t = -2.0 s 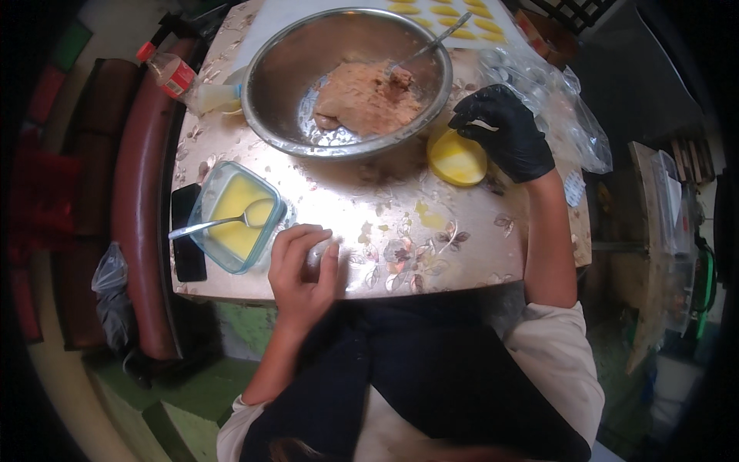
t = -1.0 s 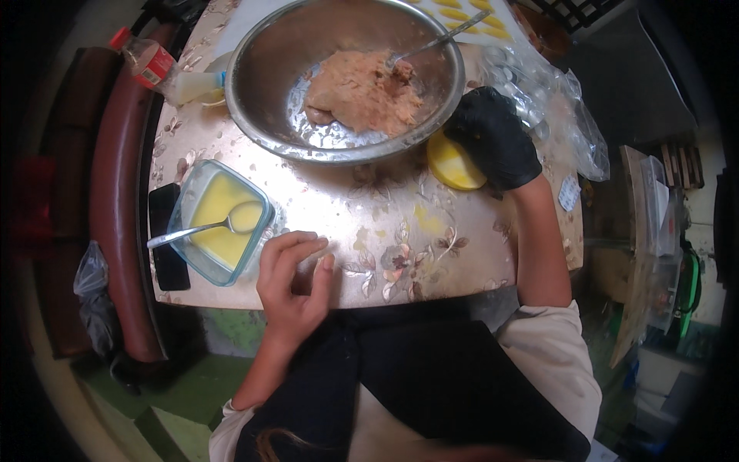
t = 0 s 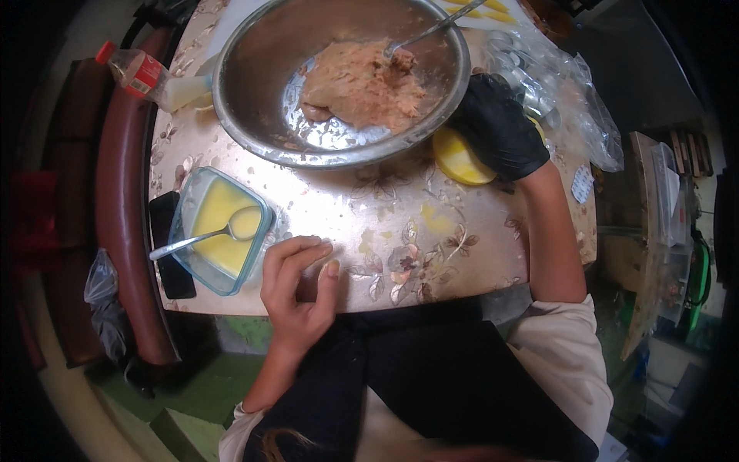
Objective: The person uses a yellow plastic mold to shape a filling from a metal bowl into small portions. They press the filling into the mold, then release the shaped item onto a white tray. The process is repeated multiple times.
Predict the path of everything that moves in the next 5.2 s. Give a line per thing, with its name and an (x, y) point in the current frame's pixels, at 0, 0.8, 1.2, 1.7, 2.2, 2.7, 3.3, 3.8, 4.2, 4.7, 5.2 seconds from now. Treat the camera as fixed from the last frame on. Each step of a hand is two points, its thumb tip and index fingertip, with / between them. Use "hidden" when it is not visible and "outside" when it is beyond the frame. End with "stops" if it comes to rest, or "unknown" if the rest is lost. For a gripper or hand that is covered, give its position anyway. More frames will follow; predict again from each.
round yellow dough wrapper: (460, 157) (464, 157) (464, 151) (470, 147) (586, 181) (427, 306) (208, 300) (195, 246) (194, 232) (184, 235) (197, 218)
left hand: (330, 265)/(325, 250) (333, 266)/(327, 250) (426, 225)/(415, 177) (453, 187)/(428, 152) (458, 186)/(432, 147) (413, 304)/(423, 241) (188, 316)/(195, 284) (165, 262)/(179, 228) (160, 244)/(176, 210) (156, 244)/(169, 213) (157, 225)/(175, 190)
right hand: (456, 115)/(447, 107) (472, 127)/(464, 121) (473, 128)/(468, 122) (503, 131)/(500, 116) (596, 145)/(594, 125) (431, 255)/(415, 246) (219, 227)/(226, 171) (229, 269)/(187, 225) (247, 272)/(209, 215) (223, 242)/(222, 179) (256, 265)/(194, 213)

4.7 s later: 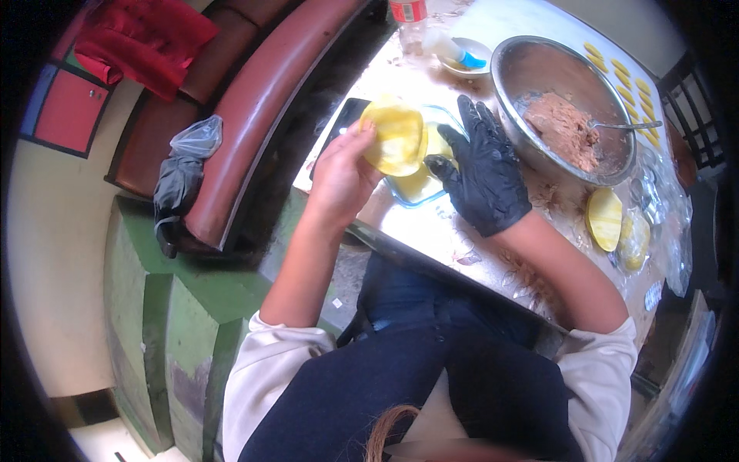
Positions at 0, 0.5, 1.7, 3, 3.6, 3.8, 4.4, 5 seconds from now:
round yellow dough wrapper: (394, 136) (423, 132) (426, 144) (428, 130) (415, 112) (412, 123) (547, 152) (591, 208)
left hand: (370, 123)/(391, 113) (390, 110)/(416, 101) (404, 121)/(426, 121) (399, 104)/(434, 103) (379, 89)/(417, 88) (397, 107)/(414, 104) (581, 134)/(561, 118) (617, 90)/(590, 73)
right hand: (427, 164)/(449, 124) (439, 199)/(442, 125) (430, 180)/(430, 113) (415, 194)/(418, 123) (445, 193)/(448, 133) (469, 174)/(473, 121) (607, 134)/(547, 110) (609, 213)/(601, 186)

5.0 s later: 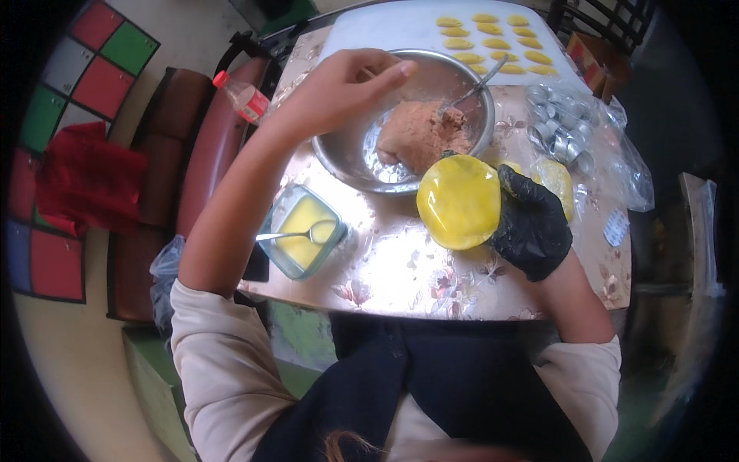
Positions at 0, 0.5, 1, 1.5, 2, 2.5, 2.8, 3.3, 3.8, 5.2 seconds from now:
round yellow dough wrapper: (458, 202) (470, 219) (460, 226) (464, 226) (470, 226) (467, 221) (474, 216) (479, 203) (474, 214) (457, 188)
long metal filling spoon: (473, 89) (488, 55) (451, 72) (431, 67) (445, 96) (431, 107) (394, 88) (367, 108) (385, 136) (340, 114)
left hand: (413, 74)/(400, 69) (487, 73)/(471, 69) (461, 59)/(449, 62) (428, 48)/(432, 61) (438, 84)/(438, 80) (428, 89)/(431, 99) (363, 62)/(390, 78) (343, 87)/(365, 98) (359, 119)/(390, 127) (266, 103)/(317, 95)
right hand: (479, 197)/(465, 171) (506, 210)/(487, 184) (487, 223)/(473, 198) unknown

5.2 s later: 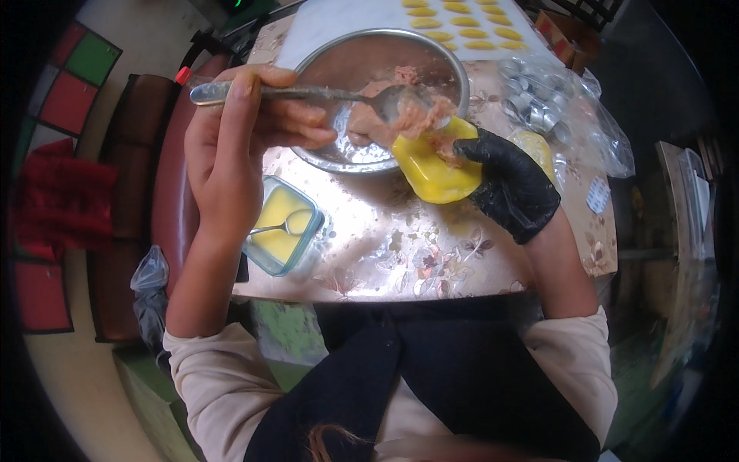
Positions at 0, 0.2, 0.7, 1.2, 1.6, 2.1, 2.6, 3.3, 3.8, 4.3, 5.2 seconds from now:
round yellow dough wrapper: (436, 163) (440, 162) (441, 160) (439, 162) (436, 171) (439, 167) (445, 168) (446, 167) (443, 174) (445, 170) (412, 225)
long metal filling spoon: (312, 92) (327, 115) (364, 164) (377, 188) (343, 158) (326, 149) (341, 157) (371, 185) (358, 177) (347, 173) (445, 77)
portion of pink meat filling: (424, 119) (431, 138) (445, 137) (446, 135) (439, 141) (432, 125) (439, 151) (451, 145) (452, 164) (450, 158) (416, 215)
left hand: (232, 86)/(285, 75) (246, 101)/(305, 94) (300, 191)/(334, 158) (339, 235)/(351, 200) (273, 192)/(303, 159) (247, 185)/(286, 152) (272, 169)/(311, 148) (316, 223)/(337, 188) (293, 204)/(324, 189) (288, 209)/(307, 186) (471, 81)/(450, 74)
right hand: (469, 138)/(440, 127) (478, 121)/(441, 114) (470, 127)/(441, 120) (444, 153)/(435, 124) (440, 164)/(432, 135) (455, 148)/(439, 128) (460, 141)/(441, 129) (457, 156)/(444, 126) (484, 144)/(445, 129) (462, 162)/(442, 134) (437, 184)/(407, 179)

